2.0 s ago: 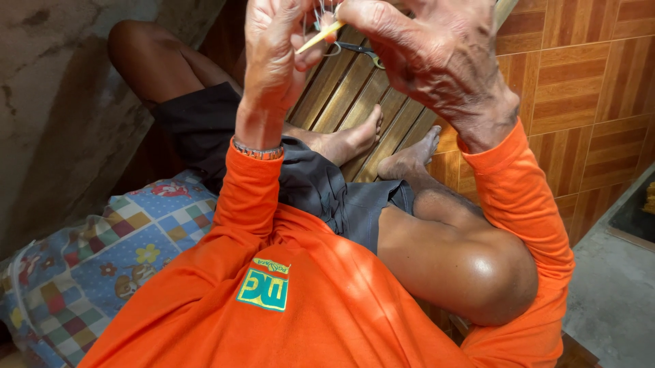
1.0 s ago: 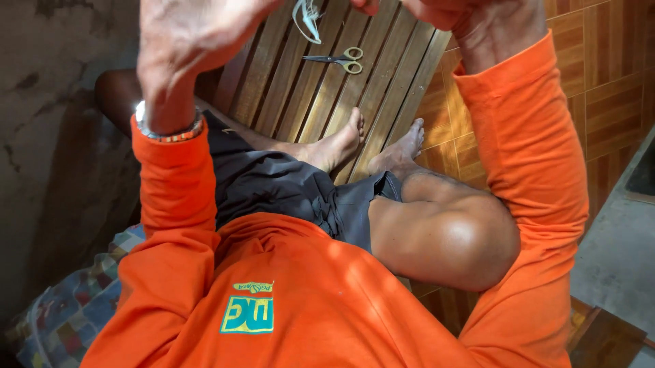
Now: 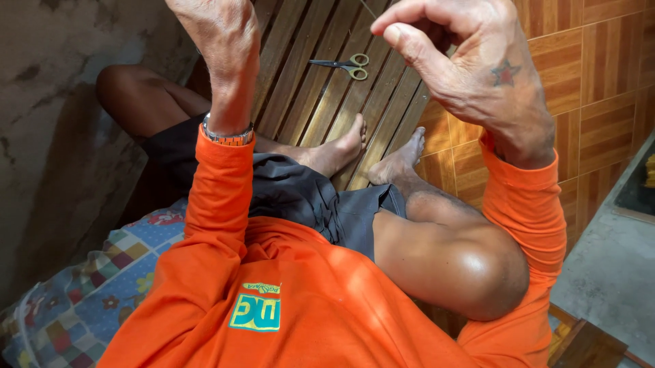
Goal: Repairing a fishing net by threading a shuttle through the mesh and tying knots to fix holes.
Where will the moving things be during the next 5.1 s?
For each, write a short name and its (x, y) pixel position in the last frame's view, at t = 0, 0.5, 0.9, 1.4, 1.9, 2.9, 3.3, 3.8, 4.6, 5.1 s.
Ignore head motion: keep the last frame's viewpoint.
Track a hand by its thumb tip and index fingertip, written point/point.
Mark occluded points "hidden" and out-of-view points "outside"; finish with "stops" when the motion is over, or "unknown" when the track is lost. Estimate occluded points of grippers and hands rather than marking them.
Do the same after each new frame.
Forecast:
yellow netting shuttle: hidden (255, 67) (196, 48) (269, 81) (300, 48) (266, 50) (257, 44) (271, 47) (262, 49) (284, 59)
pale blue fishing net: (291, 11) (276, 3) outside outside outside outside (299, 1) outside (310, 3) (318, 8)
right hand: (392, 35)/(378, 36) (351, 58)/(343, 62) (336, 64)/(326, 65) (342, 63)/(335, 63) (377, 71)/(373, 66) (318, 72)/(316, 44) (362, 45)/(359, 37) (386, 28)/(386, 18) (404, 5)/(416, 12) (366, 48)/(366, 54)

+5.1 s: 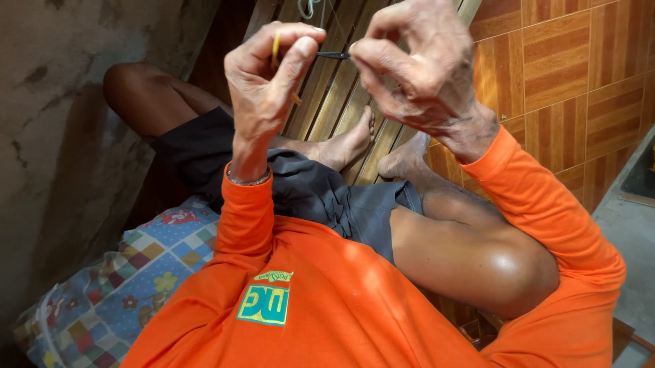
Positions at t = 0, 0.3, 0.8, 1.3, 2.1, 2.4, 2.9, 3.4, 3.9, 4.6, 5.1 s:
yellow netting shuttle: (277, 61) (303, 62) (294, 61) (301, 59) (309, 66) (321, 76) (321, 78) (298, 60) (297, 53) (306, 81) (307, 80)
pale blue fishing net: (309, 8) (307, 8) (324, 12) (309, 10) (300, 17) (319, 16) (312, 12) (330, 14) (300, 21) (298, 18) (322, 22)
left hand: (312, 46)/(318, 37) (340, 57)/(343, 46) (332, 52)/(328, 49) (337, 56)/(334, 54) (335, 65)/(335, 62) (346, 65)/(340, 58) (347, 64)/(344, 58) (329, 59)/(333, 57) (333, 54)/(334, 48) (327, 70)/(334, 54) (328, 67)/(333, 55)
right hand: (359, 47)/(359, 53) (355, 58)/(355, 55) (375, 9)/(352, 25) (348, 31)/(343, 38) (348, 52)/(345, 48) (364, 61)/(362, 58) (345, 42)/(343, 47) (358, 64)/(330, 35) (350, 53)/(332, 37) (345, 36)/(330, 40) (339, 50)/(333, 47)

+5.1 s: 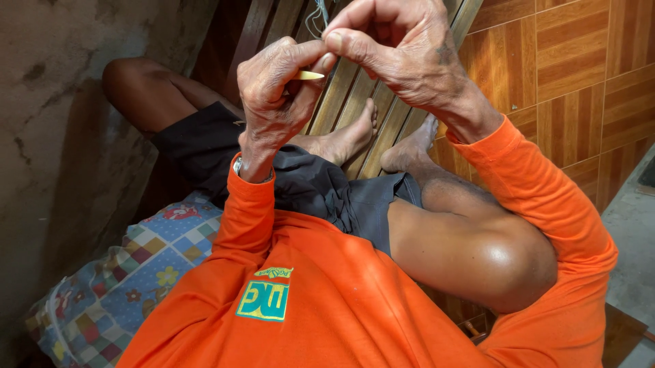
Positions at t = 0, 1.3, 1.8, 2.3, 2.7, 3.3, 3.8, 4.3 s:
yellow netting shuttle: (304, 76) (284, 59) (288, 55) (294, 71) (293, 77) (287, 51) (294, 60) (291, 84)
pale blue fishing net: (318, 15) (292, 9) (311, 12) (305, 7) (314, 14) (300, 10) (308, 15) hidden
left hand: (326, 63)/(330, 50) (310, 50)/(317, 55) (317, 54)/(322, 61) (327, 63)/(328, 59) (320, 59)/(323, 54) (311, 51)/(317, 56) (319, 58)/(321, 63) (313, 64)/(297, 28)
right hand: (336, 45)/(330, 41) (336, 47)/(311, 26) (340, 46)/(337, 43) (342, 38)/(323, 37) (337, 30)/(326, 36) (336, 49)/(310, 23) (339, 50)/(334, 46) (345, 37)/(341, 36)

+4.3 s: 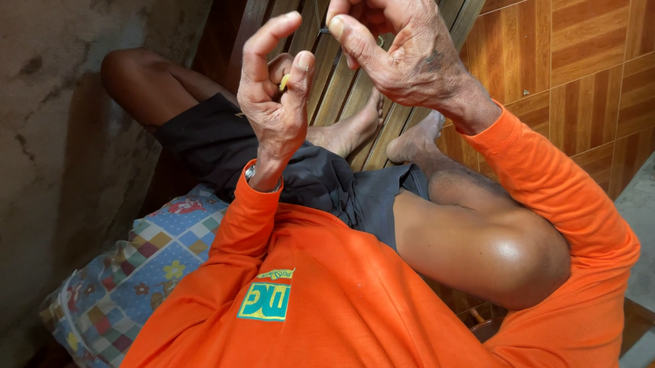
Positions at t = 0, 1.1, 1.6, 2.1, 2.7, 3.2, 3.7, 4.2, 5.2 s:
yellow netting shuttle: (285, 82) (281, 108) (286, 111) (290, 113) (297, 109) (296, 53) (305, 39) (259, 57) (259, 39)
scissors with yellow handles: (330, 31) (330, 31) (330, 31) (330, 31) (330, 31) (330, 31) (330, 31) (330, 31) (353, 54)
pale blue fishing net: hidden (297, 4) (301, 11) (305, 7) outside outside outside outside outside
left hand: (307, 60)/(288, 23) (312, 90)/(315, 76) (314, 93)/(317, 78) (314, 101)/(323, 81) (318, 96)/(327, 81) (311, 27)/(324, 3) outside (294, 27)/(288, 7) (302, 11)/outside
right hand: (338, 31)/(334, 30) (353, 19)/(341, 27) (330, 22)/(323, 18) (329, 24)/(326, 33) (334, 18)/(332, 22) (337, 11)/(335, 3) (361, 4)/outside (375, 40)/(370, 26) (380, 56)/(390, 50)

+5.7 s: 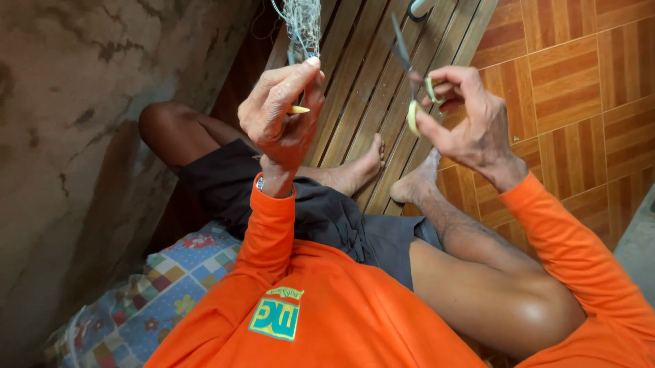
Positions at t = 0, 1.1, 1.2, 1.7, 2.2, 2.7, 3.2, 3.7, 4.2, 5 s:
yellow netting shuttle: (291, 109) (306, 123) (306, 122) (284, 111) (230, 111) (189, 119) (180, 124) (197, 121) (213, 124) (180, 133)
scissors with yellow handles: (412, 75) (417, 105) (419, 104) (408, 104) (270, 118) (244, 107) (248, 106) (262, 93) (282, 79) (265, 98)
pale blue fishing net: (303, 25) (317, 32) (317, 31) (303, 24) (223, 30) (186, 46) (203, 60) (212, 74) (255, 77) (214, 78)
left hand: (317, 77)/(313, 61) (326, 96)/(329, 84) (326, 95)/(329, 86) (316, 87)/(312, 71) (222, 84)/(217, 70) (173, 79)/(175, 67) (169, 77)/(164, 66) (189, 83)/(199, 72) (237, 93)/(230, 85) (196, 97)/(191, 89)
right hand: (420, 106)/(434, 71) (391, 115)/(399, 75) (392, 116)/(397, 77) (395, 109)/(395, 79) (351, 114)/(345, 65) (338, 113)/(327, 69) (335, 113)/(323, 71) (309, 82)/(299, 41) (285, 55)/(282, 58) (323, 109)/(306, 54)

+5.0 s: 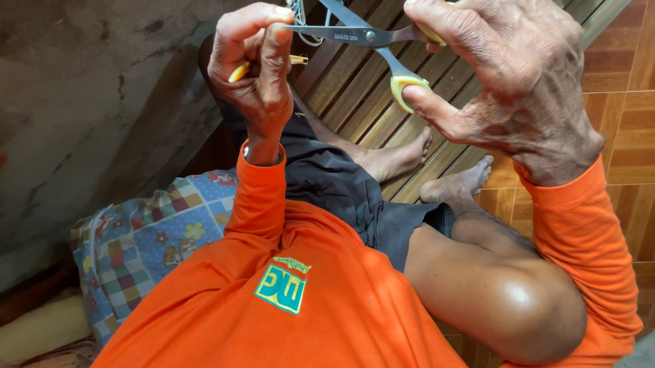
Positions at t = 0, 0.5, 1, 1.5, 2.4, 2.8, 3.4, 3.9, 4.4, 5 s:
yellow netting shuttle: (256, 65) (264, 73) (262, 75) (262, 77) (327, 67) (368, 60) (441, 81) (410, 134) (540, 21) (482, 14)
scissors with yellow handles: (372, 37) (363, 43) (359, 44) (356, 47) (440, 54) (458, 53) (458, 53) (458, 53) (458, 53) hidden
pale blue fishing net: (305, 15) (329, 23) (323, 20) (329, 20) (367, 1) outside outside outside outside outside
left hand: (282, 32)/(279, 21) (302, 37)/(291, 27) (300, 41)/(288, 32) (298, 44)/(284, 31) (332, 43)/outside (361, 45)/outside (376, 20)/outside outside outside outside
right hand: (405, 80)/(411, 10) (399, 75)/(400, 22) (395, 71)/(397, 24) (389, 73)/(393, 29) (440, 70)/(457, 59) (433, 70)/(435, 53) (460, 66)/(465, 55) (408, 133)/(404, 118) outside outside

